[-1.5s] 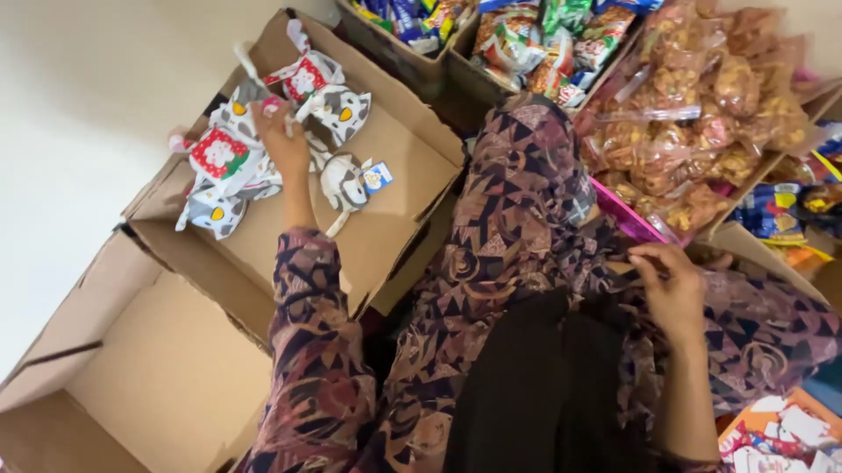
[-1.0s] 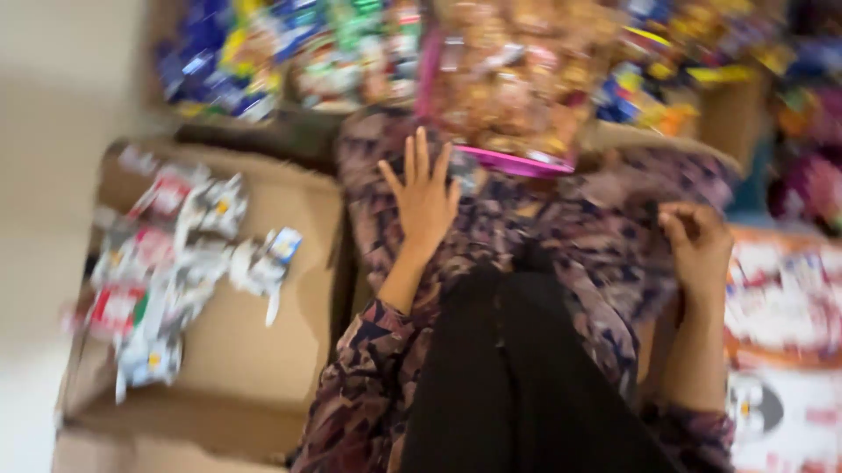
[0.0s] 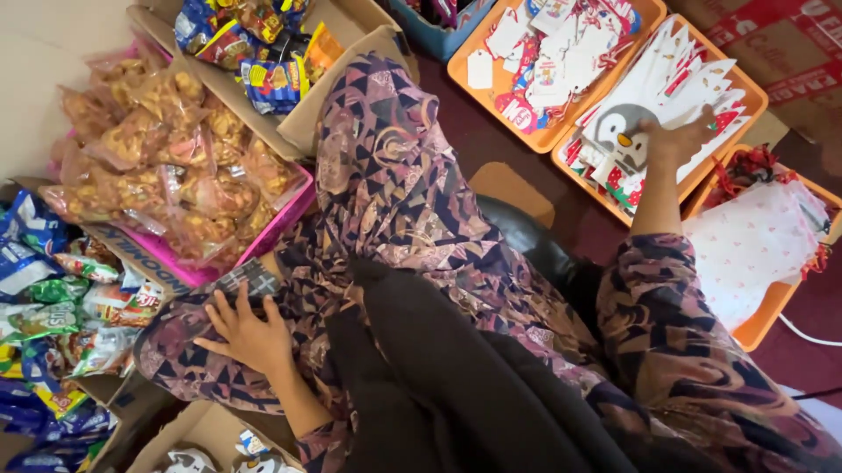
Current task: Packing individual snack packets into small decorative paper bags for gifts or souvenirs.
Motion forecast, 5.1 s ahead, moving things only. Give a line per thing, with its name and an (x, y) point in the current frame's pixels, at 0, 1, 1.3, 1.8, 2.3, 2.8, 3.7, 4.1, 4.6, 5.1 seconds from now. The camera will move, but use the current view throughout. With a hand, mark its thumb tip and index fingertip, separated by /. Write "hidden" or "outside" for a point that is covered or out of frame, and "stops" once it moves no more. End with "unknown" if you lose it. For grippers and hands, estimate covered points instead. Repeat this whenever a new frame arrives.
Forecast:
white penguin gift bag: (634, 129) (268, 258) (259, 279) (206, 296) (192, 305) (224, 305) (196, 302) (167, 313) (143, 327) (139, 347)
clear packet of brown crackers: hidden hidden hidden hidden hidden hidden outside (129, 342) (140, 357) (81, 388)
left hand: (262, 294)/(245, 283) (202, 297)/(174, 287) (216, 307)/(190, 291) (200, 339)/(185, 317) (175, 367)/(174, 352) (210, 342)/(196, 320) (150, 338)/(146, 339) (171, 358)/(162, 340) (143, 389)/(91, 372) (126, 409)/(64, 404)
right hand: (642, 119)/(707, 106) (299, 250)/(291, 269) (282, 262)/(268, 283) (230, 307)/(225, 308) (221, 287)/(228, 282) (238, 303)/(195, 310) outside (135, 330)/(99, 336) (151, 354)/(135, 360) (156, 353)/(156, 349)

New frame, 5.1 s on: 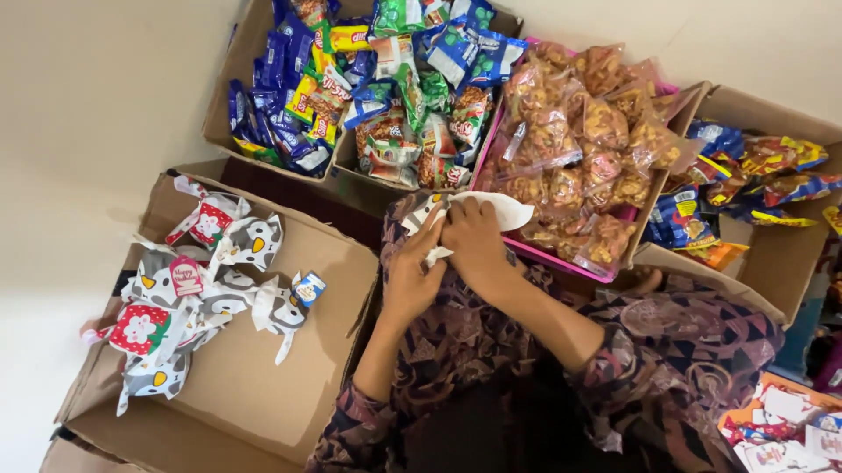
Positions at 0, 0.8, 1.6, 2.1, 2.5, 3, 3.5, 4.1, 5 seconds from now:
white penguin gift bag: (454, 214) (372, 120) (391, 104) (436, 161) (424, 193) (421, 209) (397, 215) (343, 141) (423, 111)
clear packet of brown crackers: (432, 200) (367, 134) (385, 110) hidden hidden hidden hidden hidden hidden
green snack packet: hidden hidden (405, 53) (444, 170) (435, 203) (421, 198) (408, 194) (345, 132) (433, 102)
left hand: (440, 259)/(443, 213) (368, 151)/(338, 115) (386, 127)/(365, 90) (434, 199)/(409, 143) (411, 233)/(400, 181) (411, 243)/(405, 193) (390, 235)/(396, 192) (312, 164)/(313, 164) (357, 82)/(323, 70)
right hand: (446, 226)/(447, 223) (438, 56)/(424, 50) (422, 85)/(420, 75) (453, 162)/(472, 170) (451, 194)/(454, 209) (423, 215)/(414, 226) (409, 210)/(393, 176) (332, 132)/(358, 109) (425, 95)/(443, 81)

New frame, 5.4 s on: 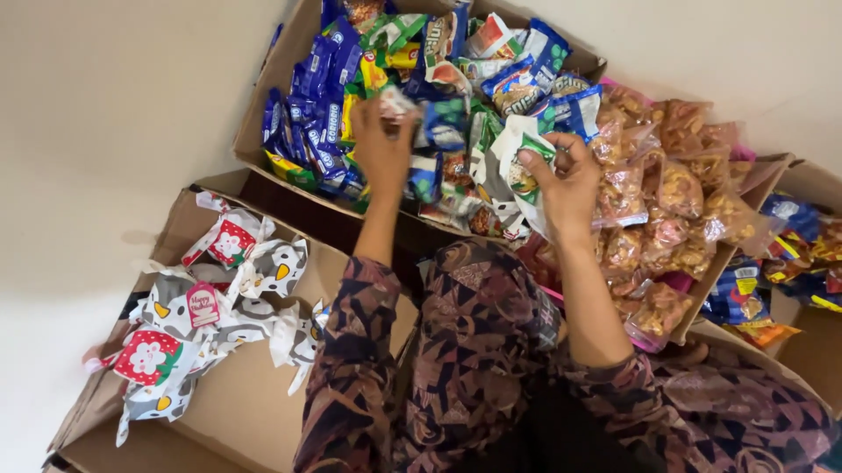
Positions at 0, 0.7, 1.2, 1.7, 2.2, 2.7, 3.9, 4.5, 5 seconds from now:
white penguin gift bag: (516, 168) (473, 179) (414, 176) (483, 370) (530, 453) (528, 449) (519, 414) (532, 396) (598, 418)
green snack packet: (530, 162) (490, 175) (419, 167) hidden hidden hidden hidden hidden hidden
yellow and green snack packet: (350, 116) (355, 118) (325, 139) (488, 328) (539, 405) (532, 415) (522, 383) (549, 377) (574, 414)
left hand: (424, 115)/(391, 97) (369, 143)/(364, 130) (330, 172)/(319, 151) (484, 370)/(474, 328) (544, 449)/(531, 421) (515, 444)/(518, 399) (506, 419)/(533, 420) outside/(571, 431) (558, 393)/(577, 371)
right hand: (525, 153)/(546, 138) (477, 166)/(498, 146) (419, 161)/(432, 145) (495, 338)/(490, 303) (542, 436)/(566, 399) (544, 431)/(555, 415) (526, 423)/(518, 413) (540, 413)/(535, 401) (648, 431)/(647, 425)

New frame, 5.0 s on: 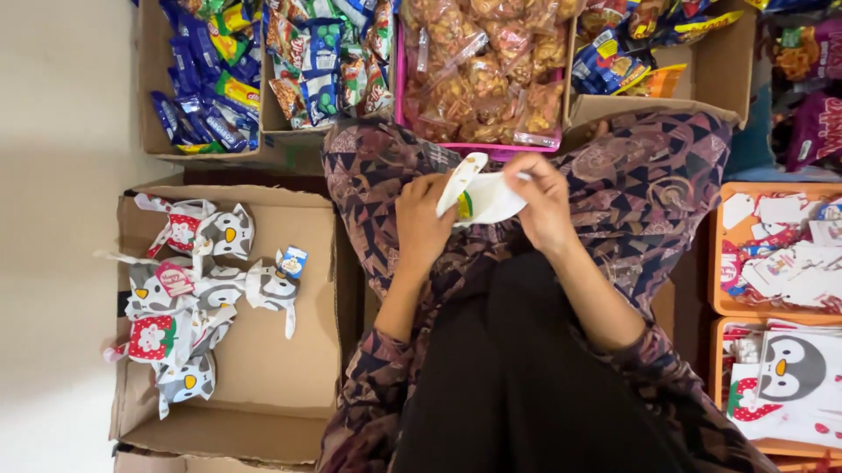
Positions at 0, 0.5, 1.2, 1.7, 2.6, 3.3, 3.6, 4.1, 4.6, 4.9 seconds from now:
white penguin gift bag: (480, 197) (555, 245) (652, 302) (683, 299) (607, 258) (591, 252) (573, 251) (540, 244) (510, 246) (501, 240)
yellow and green snack packet: (463, 205) hidden hidden hidden hidden hidden hidden hidden (496, 254) (490, 246)
white birthday gift tag: hidden hidden hidden (787, 271) (663, 286) (610, 245) (582, 235) (558, 242) (528, 210) (510, 189)
left hand: (454, 203)/(451, 171) (513, 221)/(503, 227) (617, 250)/(612, 258) (645, 252)/(635, 262) (579, 215)/(578, 220) (566, 218)/(568, 222) (551, 221)/(550, 203) (522, 229)/(531, 210) (510, 229)/(521, 202) (508, 224)/(505, 206)
right hand: (509, 177)/(507, 173) (527, 193)/(525, 186) (795, 273)/(797, 265) (798, 274)/(805, 273) (661, 274)/(657, 262) (618, 239)/(620, 211) (604, 219)/(596, 206) (547, 213)/(553, 180) (515, 226)/(524, 217) (514, 225)/(527, 218)

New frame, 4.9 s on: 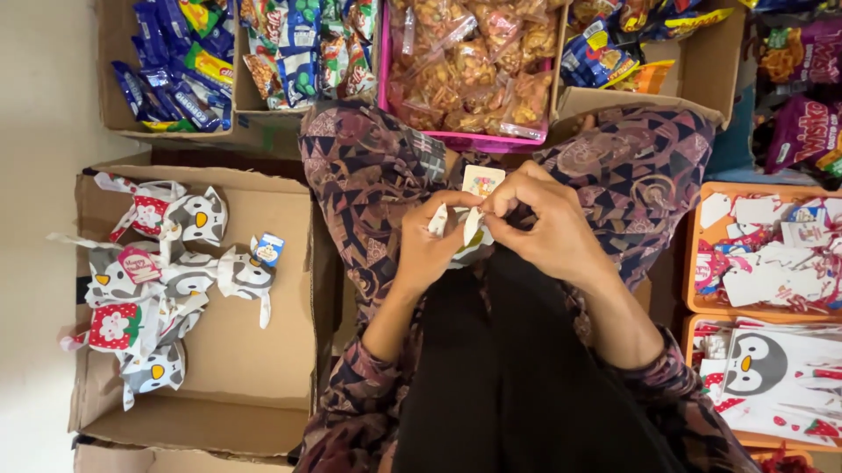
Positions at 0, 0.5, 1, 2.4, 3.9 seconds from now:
white penguin gift bag: (467, 236) (453, 233) (459, 231) (363, 237) (212, 329)
white birthday gift tag: (483, 183) hidden hidden (430, 221) hidden
left hand: (481, 218)/(478, 200) (457, 207)/(458, 196) (451, 224)/(452, 197) (341, 248)/(341, 261) (451, 154)/(405, 111)
right hand: (485, 219)/(498, 213) (480, 187)/(479, 177) (447, 194)/(453, 177) (444, 155)/(439, 136) (703, 196)/(705, 188)

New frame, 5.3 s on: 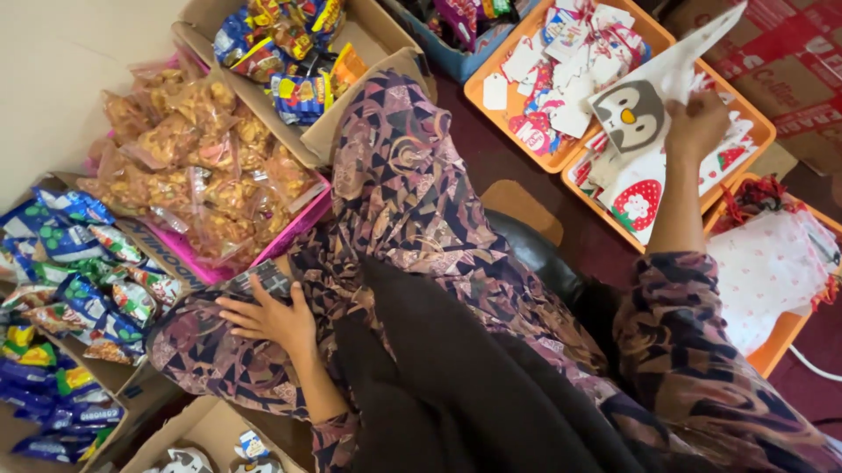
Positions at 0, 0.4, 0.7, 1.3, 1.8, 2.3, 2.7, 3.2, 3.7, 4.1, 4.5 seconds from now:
white penguin gift bag: (645, 105) (316, 204) (261, 289) (260, 298) (252, 315) (248, 312) (231, 304) (202, 294) (149, 329) (91, 377) (64, 405)
clear packet of brown crackers: hidden hidden hidden hidden hidden hidden hidden (150, 200) (168, 318) (129, 366) (103, 390)
left hand: (294, 281)/(252, 273) (302, 266)/(252, 238) (269, 262)/(249, 248) (269, 285)/(257, 282) (239, 317)/(239, 301) (278, 307)/(273, 293) (233, 322)/(223, 291) (205, 300)/(205, 294) (221, 313)/(195, 296) (154, 370)/(120, 350) (119, 402)/(78, 387)
right hand: (671, 99)/(685, 101) (369, 199)/(365, 206) (320, 256)/(327, 264) (322, 266)/(304, 247) (304, 260)/(281, 272) (290, 275)/(261, 292) (273, 170)/(265, 160) (172, 212)/(121, 178) (186, 308)/(163, 315) (131, 360)/(123, 365) (129, 374)/(98, 401)

